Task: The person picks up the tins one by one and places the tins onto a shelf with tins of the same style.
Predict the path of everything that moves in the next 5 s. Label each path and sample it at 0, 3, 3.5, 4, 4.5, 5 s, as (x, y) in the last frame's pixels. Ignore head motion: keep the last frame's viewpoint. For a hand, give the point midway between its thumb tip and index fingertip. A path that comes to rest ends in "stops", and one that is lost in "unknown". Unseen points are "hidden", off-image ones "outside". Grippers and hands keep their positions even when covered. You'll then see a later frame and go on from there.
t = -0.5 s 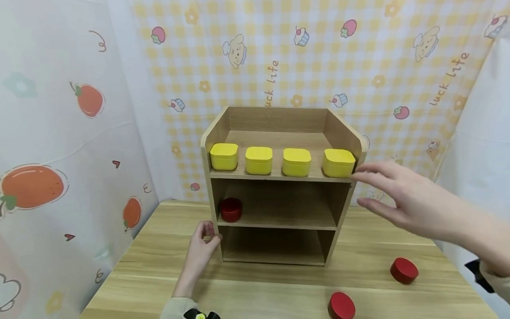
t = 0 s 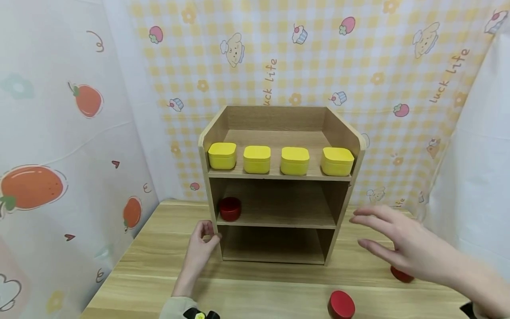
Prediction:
round red tin: hidden hidden hidden hidden (368, 315) (343, 290)

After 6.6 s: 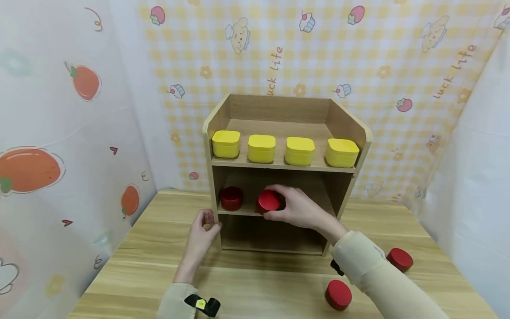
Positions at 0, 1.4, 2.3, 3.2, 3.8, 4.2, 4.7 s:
round red tin: (269, 202) (258, 198) stops
right hand: (262, 204) (251, 196) (261, 191) (309, 230) (330, 271) (340, 282) (339, 297)

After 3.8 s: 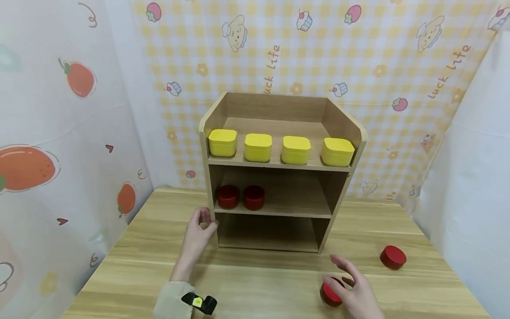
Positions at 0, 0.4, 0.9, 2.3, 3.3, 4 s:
round red tin: (331, 292) (331, 292) (333, 291) (326, 257) (312, 214) (296, 200)
right hand: (326, 268) (335, 280) (334, 294) (321, 262) (307, 216) (293, 201)

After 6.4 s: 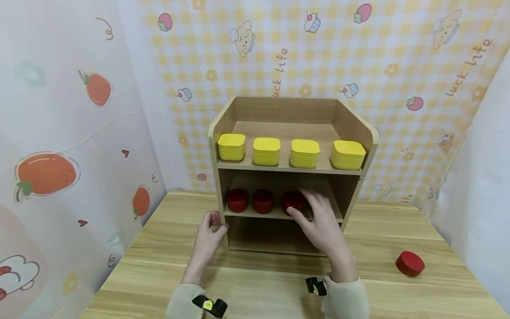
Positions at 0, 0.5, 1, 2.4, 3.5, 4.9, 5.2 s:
right hand: (292, 201) (310, 209) (344, 216) (402, 237) (414, 254) (407, 262) (412, 257)

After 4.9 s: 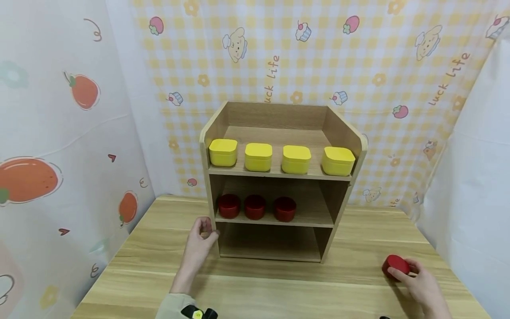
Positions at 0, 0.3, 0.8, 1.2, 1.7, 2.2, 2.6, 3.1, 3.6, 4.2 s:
round red tin: (395, 268) (397, 261) (404, 255) (397, 246) (384, 232) (361, 223) (344, 220) (317, 220) (315, 213) hidden
right hand: (395, 265) (400, 260) (405, 254) (396, 246) (383, 233) (360, 224) (341, 222) (314, 222) (314, 214) unknown

